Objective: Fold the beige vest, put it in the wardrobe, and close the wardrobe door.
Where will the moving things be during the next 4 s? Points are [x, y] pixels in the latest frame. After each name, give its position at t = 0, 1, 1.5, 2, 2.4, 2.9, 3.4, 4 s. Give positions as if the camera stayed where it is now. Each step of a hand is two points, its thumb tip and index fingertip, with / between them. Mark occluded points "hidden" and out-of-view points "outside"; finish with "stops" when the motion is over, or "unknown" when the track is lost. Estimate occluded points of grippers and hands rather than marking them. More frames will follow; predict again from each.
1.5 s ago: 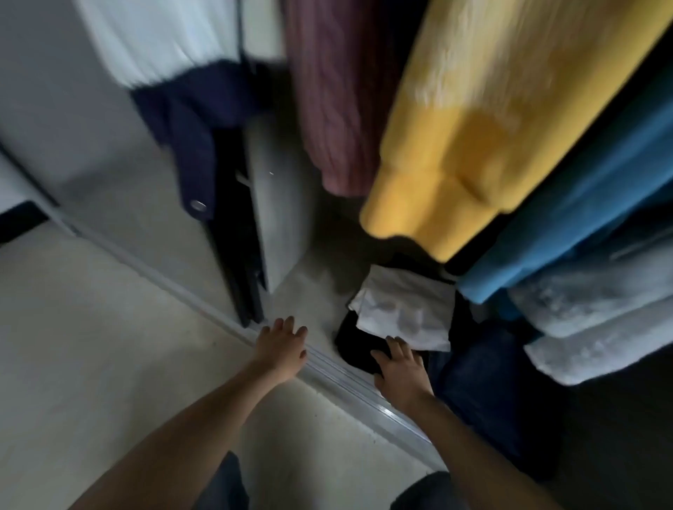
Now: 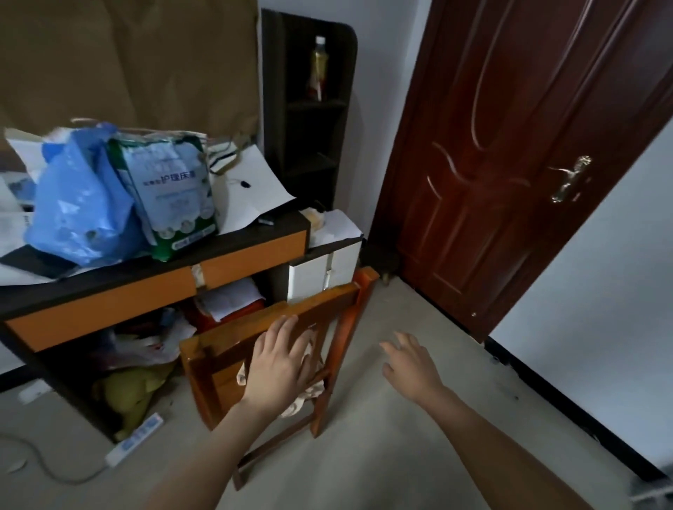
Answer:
beige printed vest with dark trim: [294, 391] [294, 391] [294, 391] [294, 391] [289, 387] [266, 343] [97, 360] hidden
left hand: [316, 350]/[303, 347] [301, 271]/[287, 267] [259, 310]/[250, 307] [274, 359]/[257, 345] [271, 364]/[273, 367] [226, 322]/[225, 319] outside unknown
right hand: [384, 356]/[379, 335] [357, 274]/[348, 270] [317, 288]/[308, 284] [303, 335]/[291, 332] [303, 344]/[305, 349] [268, 296]/[268, 297] [68, 295]/[62, 293] outside

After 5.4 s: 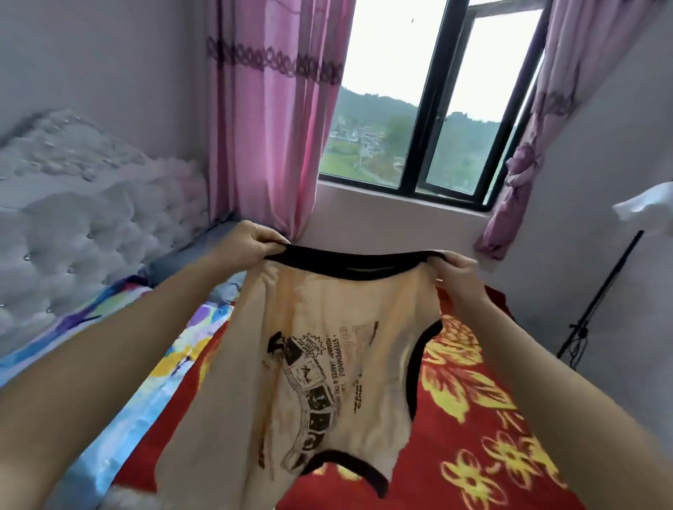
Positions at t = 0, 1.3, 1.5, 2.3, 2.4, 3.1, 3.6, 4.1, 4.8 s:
beige printed vest with dark trim: [310, 373] [314, 323] [307, 319] [289, 320] [284, 314] [297, 320] [308, 313] [323, 369] [348, 345]
left hand: [281, 248]/[293, 237] [346, 241]/[349, 234] [308, 232]/[305, 221] [298, 223]/[301, 220] [289, 209]/[292, 206] [271, 202]/[278, 196] [263, 209]/[266, 208] [288, 304]/[292, 302] [336, 284]/[326, 267]
right hand: [424, 257]/[418, 257] [336, 294]/[337, 284] [349, 272]/[346, 268] [316, 322]/[317, 321] [321, 332]/[322, 329] [380, 302]/[384, 300] [408, 249]/[410, 255] [397, 326]/[405, 337] [387, 294]/[398, 284]

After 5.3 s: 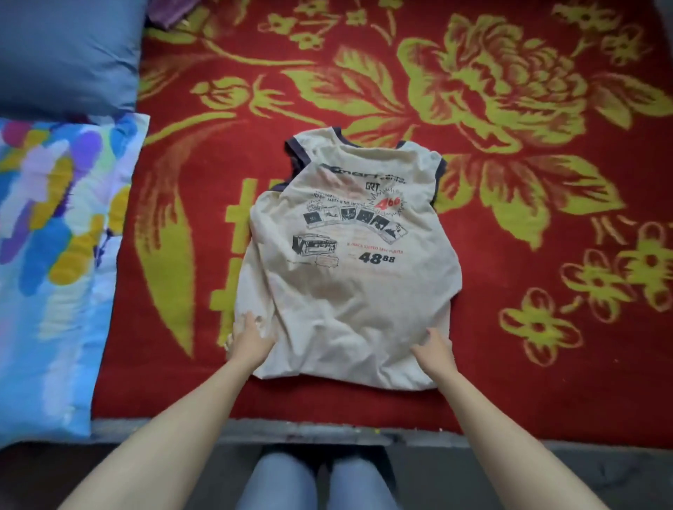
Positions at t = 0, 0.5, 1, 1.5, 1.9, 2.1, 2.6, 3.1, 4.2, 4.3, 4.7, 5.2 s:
beige printed vest with dark trim: [352, 263] [349, 256] [349, 267] [350, 268] [347, 270] [346, 270] [344, 274] [347, 279] [348, 290] [346, 291] [350, 284] [355, 258]
left hand: [275, 331]/[252, 315] [256, 359]/[247, 350] [231, 365]/[228, 363] [240, 375]/[243, 365] [217, 362]/[218, 351] [218, 376]/[212, 368] [214, 378]/[217, 363] [209, 381]/[206, 374] [241, 331]/[223, 316] [250, 311]/[232, 296] [276, 233]/[264, 216] [308, 166]/[296, 144]
right hand: [413, 346]/[422, 331] [423, 389]/[427, 392] [451, 392]/[455, 394] [466, 401]/[465, 402] [478, 399]/[474, 403] [464, 402]/[473, 424] [472, 418]/[476, 422] [482, 416]/[484, 415] [449, 336]/[459, 328] [443, 309]/[452, 300] [417, 222]/[421, 210] [415, 182]/[421, 169]

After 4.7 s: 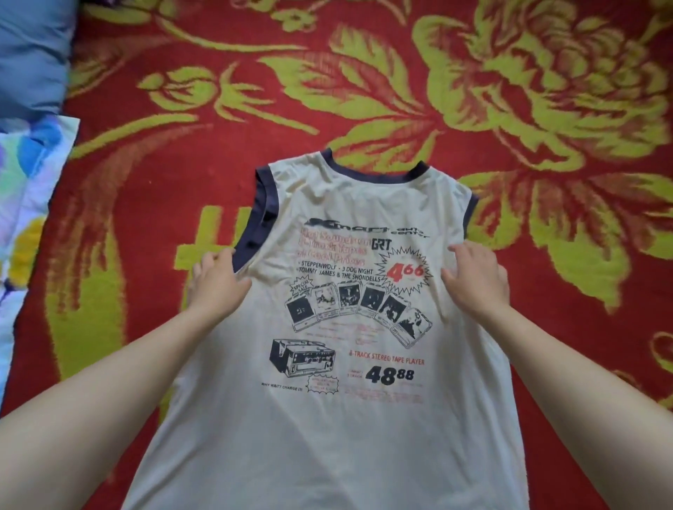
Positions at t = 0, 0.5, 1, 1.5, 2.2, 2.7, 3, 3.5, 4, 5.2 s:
beige printed vest with dark trim: [349, 352] [357, 304] [361, 300] [351, 363] [348, 371] [345, 372] [342, 388] [331, 465] [329, 469] [333, 447]
left hand: [244, 276]/[229, 250] [293, 178]/[278, 146] [265, 156]/[261, 153] [220, 366]/[237, 343] [231, 403]/[271, 369] [258, 265]/[267, 244] [229, 283]/[221, 274] [177, 446]/[208, 420] [198, 343]/[213, 339] [127, 378]/[141, 370]
right hand: [447, 263]/[452, 243] [438, 199]/[447, 180] [486, 182]/[486, 182] [476, 376]/[488, 364] [473, 316]/[486, 296] [449, 293]/[452, 277] [484, 326]/[485, 315] outside/[512, 485] [465, 388]/[452, 367] [550, 436]/[539, 417]

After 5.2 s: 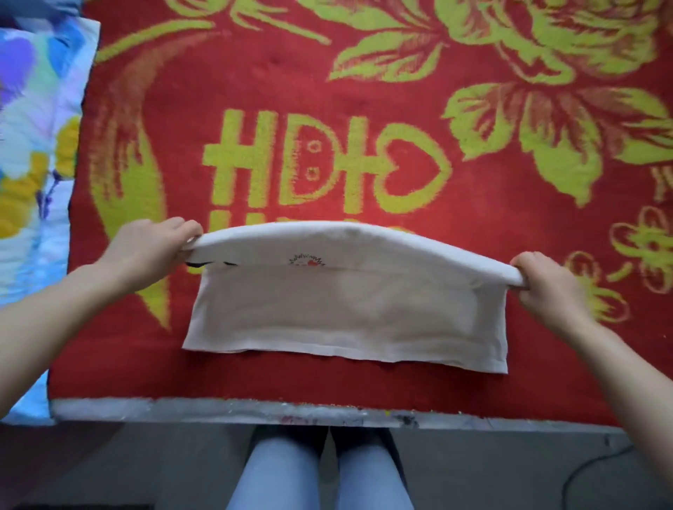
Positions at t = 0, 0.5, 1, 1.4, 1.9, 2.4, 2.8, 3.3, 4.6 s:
beige printed vest with dark trim: [349, 294] [351, 324] [355, 323] [275, 309] [275, 309] [270, 301] [246, 303] outside hidden
left hand: [177, 242]/[189, 234] [191, 377]/[183, 359] [216, 343]/[211, 306] [192, 347]/[196, 312] [209, 389]/[246, 332] [239, 367]/[251, 316] [202, 311]/[216, 305] outside unknown
right hand: [522, 288]/[514, 274] [498, 363]/[506, 349] [488, 339]/[494, 352] [198, 347]/[222, 309] [323, 384]/[307, 336] [322, 324]/[307, 319] [327, 321]/[290, 295] [53, 490]/outside unknown

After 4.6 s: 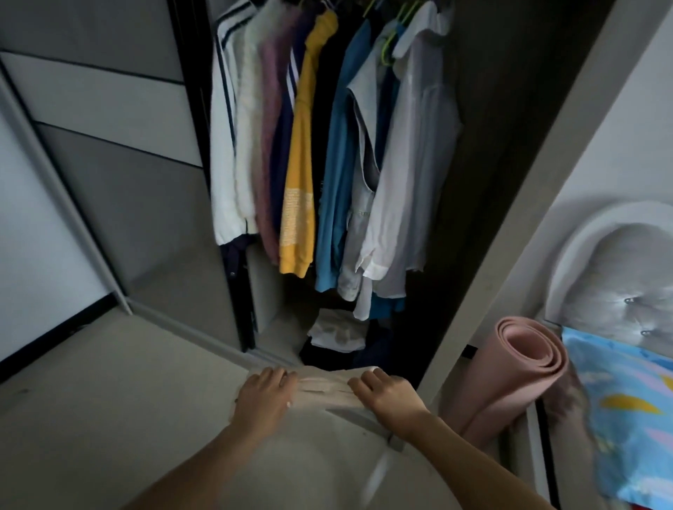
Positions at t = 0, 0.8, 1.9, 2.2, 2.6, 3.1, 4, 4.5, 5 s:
beige printed vest with dark trim: [319, 388] [287, 343] [308, 354] [339, 312] [344, 319] [344, 319] hidden hidden hidden
left hand: [275, 427]/[287, 401] [250, 370]/[258, 350] [294, 351]/[296, 345] [325, 328]/[326, 307] [311, 352]/[314, 336] [284, 340]/[286, 325] [125, 176]/[109, 155] [89, 76]/[66, 39] [169, 71]/[156, 56]
right hand: [379, 423]/[361, 396] [327, 368]/[309, 346] [325, 360]/[319, 350] [351, 323]/[347, 310] [345, 352]/[347, 340] [310, 338]/[307, 326] [201, 151]/[184, 139] [188, 59]/[176, 44] [175, 50]/[180, 55]

